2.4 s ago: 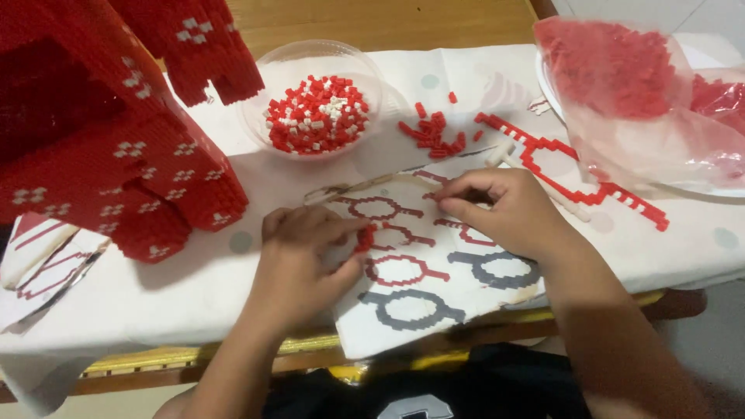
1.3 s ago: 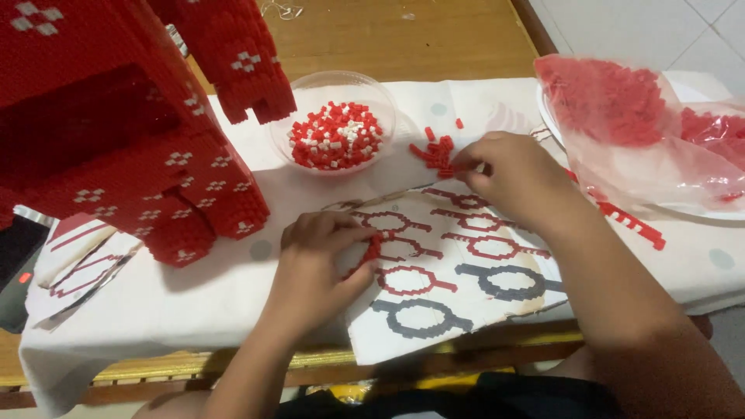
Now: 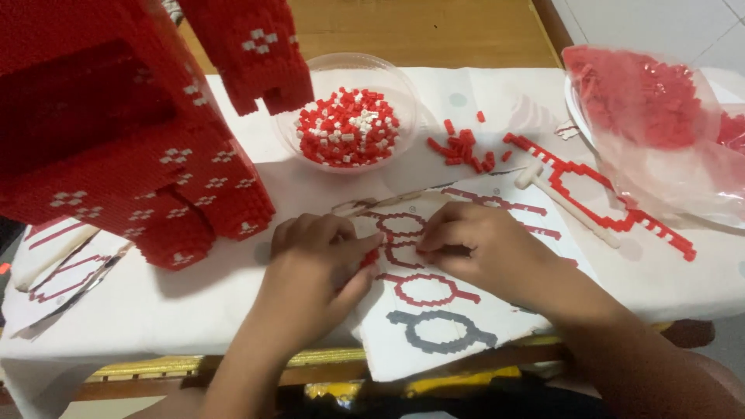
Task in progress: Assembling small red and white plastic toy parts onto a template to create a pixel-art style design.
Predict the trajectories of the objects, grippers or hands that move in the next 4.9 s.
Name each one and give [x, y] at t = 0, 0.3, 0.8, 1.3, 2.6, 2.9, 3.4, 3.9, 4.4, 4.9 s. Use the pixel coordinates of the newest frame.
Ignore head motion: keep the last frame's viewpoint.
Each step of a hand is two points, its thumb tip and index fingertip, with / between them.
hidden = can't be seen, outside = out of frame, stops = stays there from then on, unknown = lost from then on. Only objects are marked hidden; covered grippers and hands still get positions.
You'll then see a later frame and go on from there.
zigzag strip of red and white bricks: [371, 256] [371, 257] [370, 258] [369, 259] [373, 249] [382, 241] stops
long red brick: [420, 249] [401, 240] [396, 241] hidden [402, 235] [400, 236] [395, 238] stops
left hand: [373, 271]/[379, 244] [370, 276]/[378, 243] [372, 277]/[377, 245] [372, 276]/[376, 249] [375, 253]/[377, 234] [385, 244]/[386, 235] [366, 231]/[366, 253] [369, 241]/[371, 236] [377, 245]/[371, 235] [377, 243]/[373, 232]
right hand: [424, 261]/[420, 253] [415, 243]/[405, 235] [406, 243]/[400, 240] [396, 248]/[401, 249] [485, 217]/[456, 217] [483, 220]/[458, 218] [483, 219]/[459, 222] [449, 216]/[429, 207] [457, 109]/[451, 102] [491, 125]/[484, 118]

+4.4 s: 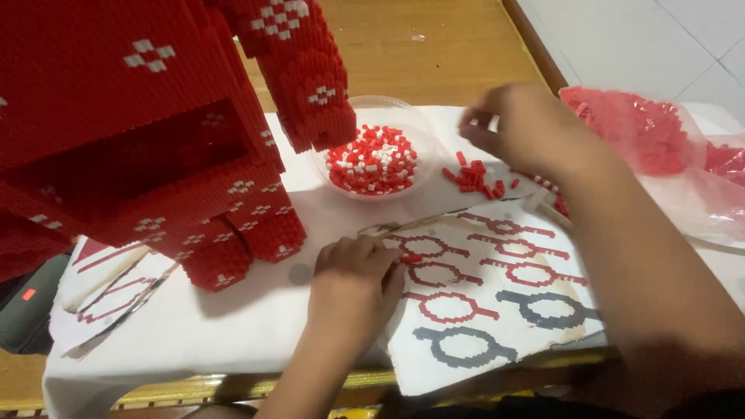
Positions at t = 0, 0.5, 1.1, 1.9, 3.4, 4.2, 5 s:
short red brick: [490, 147] [491, 146] [449, 226] [432, 251] [427, 259] hidden [428, 255]
right hand: [471, 142]/[464, 135] [498, 155]/[491, 148] [454, 241]/[447, 229] [437, 258]/[432, 250] [430, 263]/[428, 253] [430, 266]/[428, 260] [442, 254]/[434, 254]

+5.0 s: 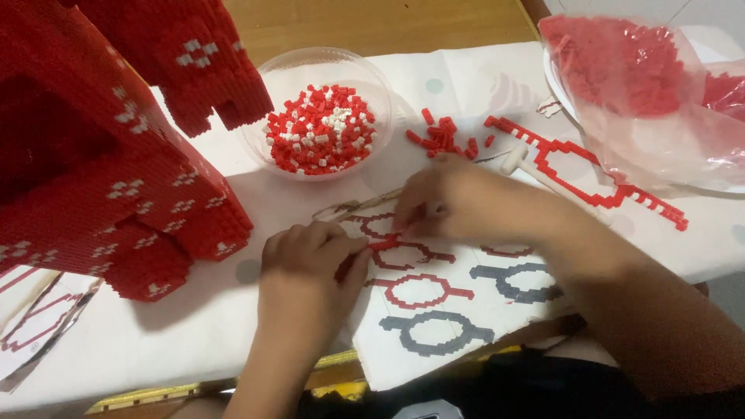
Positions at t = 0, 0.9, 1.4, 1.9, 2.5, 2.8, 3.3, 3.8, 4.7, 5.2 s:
small red brick: [470, 155] [474, 152] [473, 157] [473, 158] [407, 246] [408, 251] [406, 251] [407, 252] hidden hidden
left hand: [361, 250]/[358, 252] [352, 245]/[357, 233] [357, 243]/[357, 237] [358, 242]/[357, 236] [364, 246]/[358, 243] [361, 251]/[362, 252] stops
right hand: [408, 234]/[399, 234] [509, 144]/[474, 149] [480, 157]/[476, 148] [484, 160]/[476, 151] [412, 253]/[415, 239] [408, 261]/[419, 252] [408, 261]/[404, 244] [411, 265]/[411, 252] [434, 260]/[423, 273] [401, 255]/[395, 243]

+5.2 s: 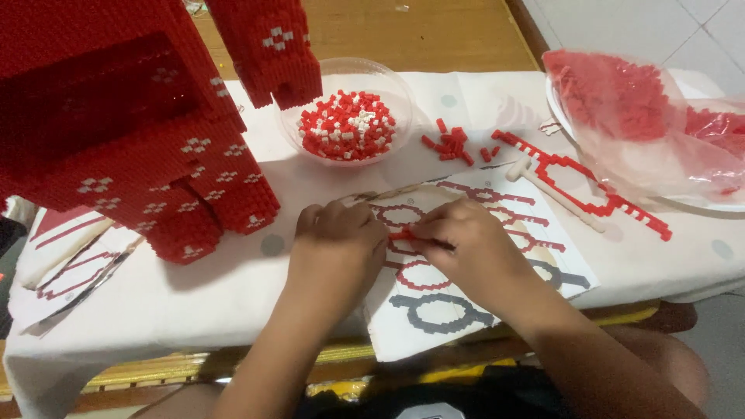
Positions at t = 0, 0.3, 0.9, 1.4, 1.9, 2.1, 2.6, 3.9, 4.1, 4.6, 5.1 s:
zigzag strip of red and white bricks: [395, 235] [397, 233] [402, 229] [402, 229] [405, 231] [401, 230] [400, 231] [353, 257] stops
left hand: [379, 234]/[375, 239] [375, 225]/[381, 235] [380, 229]/[386, 238] [377, 225]/[384, 238] [377, 227]/[390, 235] [376, 229]/[388, 236] [389, 234]/[391, 230] [416, 258]/[383, 170] [419, 253]/[386, 166] [395, 245]/[378, 192] [399, 276]/[387, 223]
right hand: [412, 240]/[407, 230] [413, 239]/[411, 231] [412, 237]/[405, 237] [408, 246]/[403, 242] [419, 242]/[410, 237] [417, 249]/[407, 238] [419, 248]/[408, 241] [463, 262]/[454, 173] [499, 249]/[484, 133] unknown

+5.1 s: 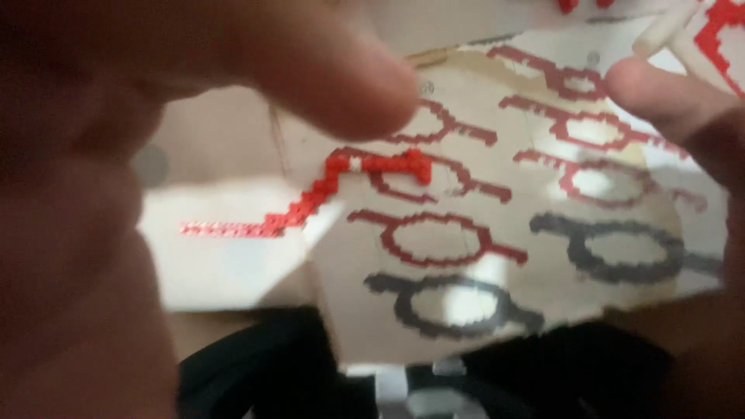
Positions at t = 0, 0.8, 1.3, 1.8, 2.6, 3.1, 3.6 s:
zigzag strip of red and white bricks: [317, 193] [350, 158] [329, 170] [326, 181] [343, 181] [339, 182] outside
small red brick: [424, 173] hidden hidden hidden hidden [499, 158] outside
left hand: [395, 231]/[380, 134] [362, 161]/[370, 152] [383, 145]/[380, 137] [393, 154]/[393, 149] [418, 159]/[415, 169] [439, 147]/[460, 142] [418, 6]/outside
right hand: [615, 354]/[610, 124] [426, 186]/[409, 133] [424, 153]/[418, 122] [433, 177]/[432, 129] [472, 134]/[452, 121] [491, 145]/[480, 138] outside

